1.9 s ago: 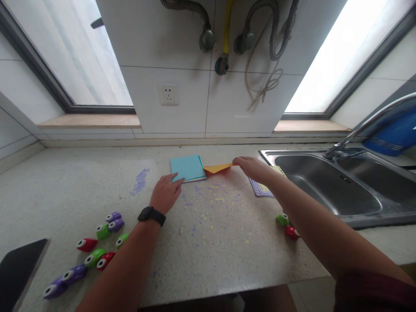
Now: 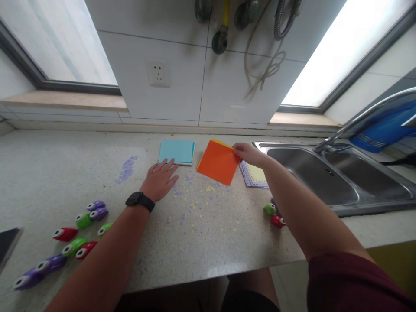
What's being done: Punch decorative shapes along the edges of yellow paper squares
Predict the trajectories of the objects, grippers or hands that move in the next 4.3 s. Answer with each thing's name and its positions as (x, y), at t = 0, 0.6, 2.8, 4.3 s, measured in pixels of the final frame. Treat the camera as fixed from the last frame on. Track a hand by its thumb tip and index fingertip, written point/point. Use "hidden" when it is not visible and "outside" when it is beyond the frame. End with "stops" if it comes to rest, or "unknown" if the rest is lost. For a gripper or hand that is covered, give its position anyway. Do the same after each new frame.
orange paper square: (218, 163) (245, 159) (142, 173) (142, 148)
golden yellow paper square: (221, 142) (254, 143) (162, 160) (151, 132)
left hand: (176, 176)/(179, 167) (169, 180)/(173, 173) (128, 261)/(142, 255) (128, 260)/(140, 257)
right hand: (234, 152)/(233, 154) (263, 159)/(261, 157) (157, 174)/(162, 165) (151, 141)/(155, 139)

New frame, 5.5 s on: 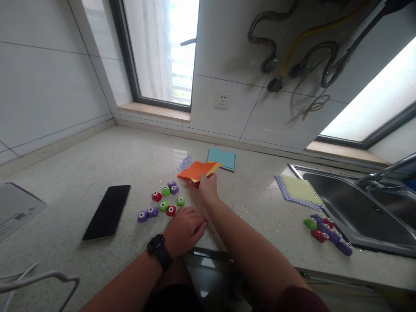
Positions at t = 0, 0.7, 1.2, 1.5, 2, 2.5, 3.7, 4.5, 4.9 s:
orange paper square: (197, 171) (217, 188) (198, 175) (209, 174) (200, 176) (215, 170) (224, 172) (219, 157) (231, 208)
golden yellow paper square: (214, 168) (237, 182) (216, 171) (232, 169) (219, 170) (233, 163) (239, 158) (229, 143) (256, 188)
left hand: (206, 224)/(210, 227) (206, 225)/(210, 227) (206, 224)/(209, 228) (206, 224)/(211, 225) (206, 224)/(210, 226) (207, 224)/(210, 227) (206, 224)/(210, 228) (206, 225)/(210, 229) (211, 207)/(219, 202)
right hand: (202, 175)/(206, 174) (228, 193)/(235, 191) (206, 181)/(212, 180) (218, 180)/(225, 180) (209, 181)/(215, 180) (227, 175)/(232, 174) (239, 174)/(243, 171) (232, 159)/(236, 156) (258, 209)/(259, 205)

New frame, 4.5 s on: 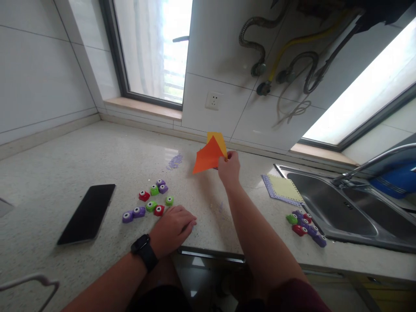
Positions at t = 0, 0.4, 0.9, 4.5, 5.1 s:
orange paper square: (209, 156) (219, 205) (217, 235) (313, 232) (317, 244)
golden yellow paper square: (219, 142) (243, 186) (221, 219) hidden hidden
left hand: (194, 223)/(198, 227) (199, 205)/(207, 200) (199, 224)/(199, 219) (191, 190)/(187, 188) (175, 156)/(174, 157)
right hand: (221, 158)/(225, 155) (244, 206)/(245, 202) (237, 235)/(233, 224) (325, 236)/(324, 236) (331, 246)/(329, 245)

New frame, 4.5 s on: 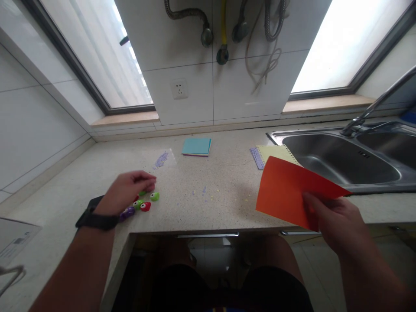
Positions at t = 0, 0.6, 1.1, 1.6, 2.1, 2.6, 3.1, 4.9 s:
orange paper square: (292, 193) (301, 204) (294, 203) (248, 200) (204, 195) (186, 179) (171, 163) (165, 153)
golden yellow paper square: hidden hidden (294, 227) (246, 221) (198, 210) (180, 190) (166, 171) (162, 163)
left hand: (156, 183)/(155, 182) (154, 155)/(154, 156) (167, 213)/(173, 210) (162, 212)/(168, 212) (161, 210)/(168, 210) (160, 209)/(167, 209) (161, 208)/(167, 209) (157, 206)/(163, 208)
right hand: (302, 195)/(306, 195) (312, 203)/(314, 203) (304, 199)/(301, 196) (258, 197)/(256, 197) (214, 194)/(210, 190) (192, 179)/(190, 175) (172, 155)/(175, 153) (168, 151)/(167, 149)

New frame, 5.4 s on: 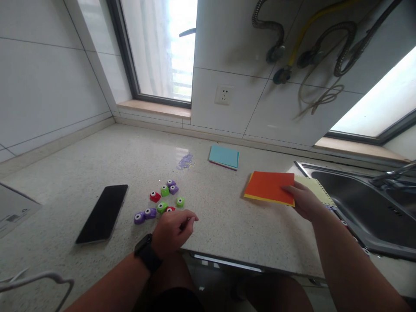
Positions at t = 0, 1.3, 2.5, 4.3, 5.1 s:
orange paper square: (270, 187) (218, 164) (249, 215) (238, 191) (225, 159)
golden yellow paper square: (266, 200) (214, 179) hidden (240, 161) (240, 161)
bunch of colorful craft punches: (161, 203) (161, 203) (170, 199) (176, 196) (215, 215)
left hand: (191, 219)/(197, 223) (192, 219)/(197, 223) (175, 216)/(175, 206) (186, 204)/(190, 193) (219, 224)/(233, 219)
right hand: (280, 186)/(278, 182) (225, 165)/(222, 159) (268, 213)/(267, 205) (253, 182)/(246, 184) (240, 153)/(241, 152)

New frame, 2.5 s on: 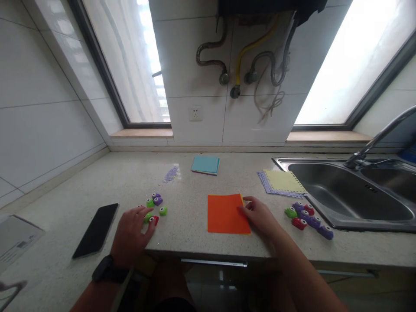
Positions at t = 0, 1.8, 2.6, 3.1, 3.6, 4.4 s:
orange paper square: (228, 213) (218, 194) (205, 167) stops
bunch of colorful craft punches: (153, 210) (162, 206) (196, 216) (194, 216) (194, 213) (205, 205)
bunch of colorful craft punches: (307, 218) (307, 218) (307, 218) (301, 212) (269, 209) (216, 203)
left hand: (153, 221)/(153, 212) (167, 212)/(171, 201) (196, 224)/(207, 217) (195, 223)/(204, 216) (196, 221)/(205, 212) (208, 221)/(213, 191)
right hand: (240, 207)/(241, 201) (227, 183)/(223, 185) (214, 160)/(217, 158) (290, 214)/(294, 197) (266, 216)/(262, 203) (213, 217)/(210, 187)

